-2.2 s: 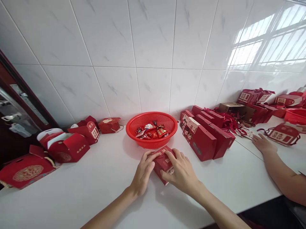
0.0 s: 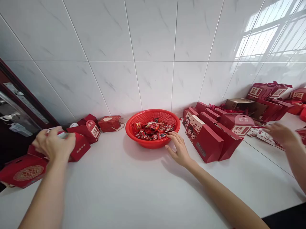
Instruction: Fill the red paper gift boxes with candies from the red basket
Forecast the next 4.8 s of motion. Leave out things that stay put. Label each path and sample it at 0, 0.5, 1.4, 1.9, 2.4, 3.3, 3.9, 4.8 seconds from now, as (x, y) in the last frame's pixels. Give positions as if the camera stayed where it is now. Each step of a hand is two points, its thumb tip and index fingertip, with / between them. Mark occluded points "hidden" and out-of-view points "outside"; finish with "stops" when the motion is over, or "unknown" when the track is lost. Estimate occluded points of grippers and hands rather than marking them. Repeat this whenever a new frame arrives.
red gift box with round gold emblem: (76, 146) (106, 152) (158, 161) (155, 162) (152, 164) (150, 167) (147, 173) (147, 174)
right hand: (166, 145)/(166, 136) (166, 146)/(165, 136) (170, 149)/(165, 136) (166, 145)/(159, 137) (153, 148)/(156, 154) (167, 155)/(159, 154) (154, 182)/(151, 159) (160, 183)/(153, 158)

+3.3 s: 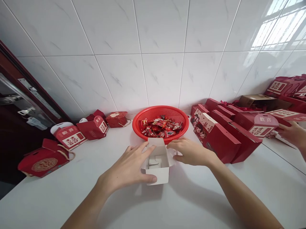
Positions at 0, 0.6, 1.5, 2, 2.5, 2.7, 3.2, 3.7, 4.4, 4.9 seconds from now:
red gift box with round gold emblem: (157, 165) (154, 171) (154, 171) (155, 169) stops
handful of wrapped candies: hidden hidden hidden hidden hidden hidden hidden (168, 129) (172, 121) (171, 120)
left hand: (153, 177)/(155, 149) (156, 183)/(154, 147) (146, 143)/(142, 149) (144, 144)/(138, 153) (147, 141)/(144, 146) (146, 133)/(146, 136) (161, 130)/(165, 124) (163, 134)/(164, 130) (162, 140)/(165, 130) (163, 140)/(168, 130)
right hand: (175, 154)/(167, 152) (162, 183)/(158, 157) (168, 183)/(160, 157) (171, 179)/(160, 154) (177, 150)/(166, 144) (175, 128)/(172, 128) (170, 132)/(167, 130) (168, 135)/(166, 131) (167, 116)/(176, 120) (170, 119)/(174, 119)

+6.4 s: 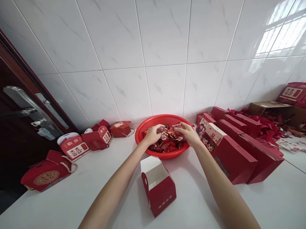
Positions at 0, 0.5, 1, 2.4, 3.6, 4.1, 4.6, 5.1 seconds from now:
left hand: (161, 134)/(166, 128) (164, 127)/(164, 122) (162, 148)/(167, 145) (159, 149)/(166, 140) (165, 146)/(165, 145) (164, 136)/(167, 133) (161, 147)/(163, 147) (160, 152)/(161, 152)

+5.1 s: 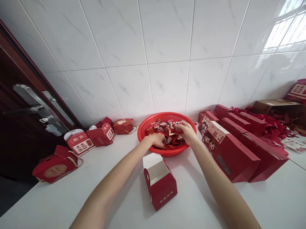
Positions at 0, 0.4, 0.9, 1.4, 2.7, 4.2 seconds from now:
left hand: (161, 150)/(162, 149) (162, 149)/(163, 149) (164, 139)/(166, 139) (165, 148)/(170, 151) (161, 127)/(163, 129) (171, 123)/(168, 123)

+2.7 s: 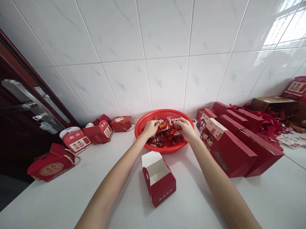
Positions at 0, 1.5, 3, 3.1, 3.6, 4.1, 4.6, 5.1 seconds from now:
handful of wrapped candies: (175, 124) (173, 124) (177, 123) (177, 123) (177, 123) (177, 123) (173, 125) (166, 129)
left hand: (160, 124)/(162, 126) (170, 120)/(167, 120) (155, 134)/(162, 133) (156, 137)/(161, 134) (170, 141)/(172, 135) (167, 137)/(165, 136) (158, 128)/(156, 123) (157, 134)/(153, 125)
right hand: (172, 121)/(176, 122) (172, 123)/(172, 121) (175, 119)/(177, 119) (175, 120)/(176, 119) (175, 120)/(176, 118) (174, 119)/(175, 120) (169, 121)/(171, 122) (165, 126)/(164, 125)

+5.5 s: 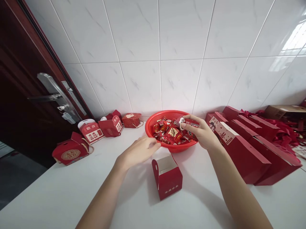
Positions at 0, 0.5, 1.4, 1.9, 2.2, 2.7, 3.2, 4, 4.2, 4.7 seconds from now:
red gift box with round gold emblem: (167, 176) (170, 177) (172, 175) (172, 175) (172, 174) (171, 173) (171, 172) (179, 186) stops
handful of wrapped candies: (181, 127) (171, 157) (171, 157) (176, 150) (171, 152) (171, 165) (169, 173) hidden hidden hidden
left hand: (160, 143)/(152, 151) (160, 168)/(167, 163) (160, 166)/(166, 157) (161, 166)/(168, 160) (162, 165)/(168, 157) (161, 165)/(169, 158) (160, 164)/(170, 150) (177, 194)/(186, 175) (175, 183)/(170, 172) (176, 184)/(178, 173)
right hand: (180, 123)/(180, 121) (173, 151)/(169, 152) (170, 156)/(161, 158) (168, 153)/(166, 149) (168, 153)/(169, 152) (170, 157)/(167, 158) (175, 172)/(181, 175) (190, 170)/(189, 168) (189, 171)/(190, 169) (185, 176)/(186, 173)

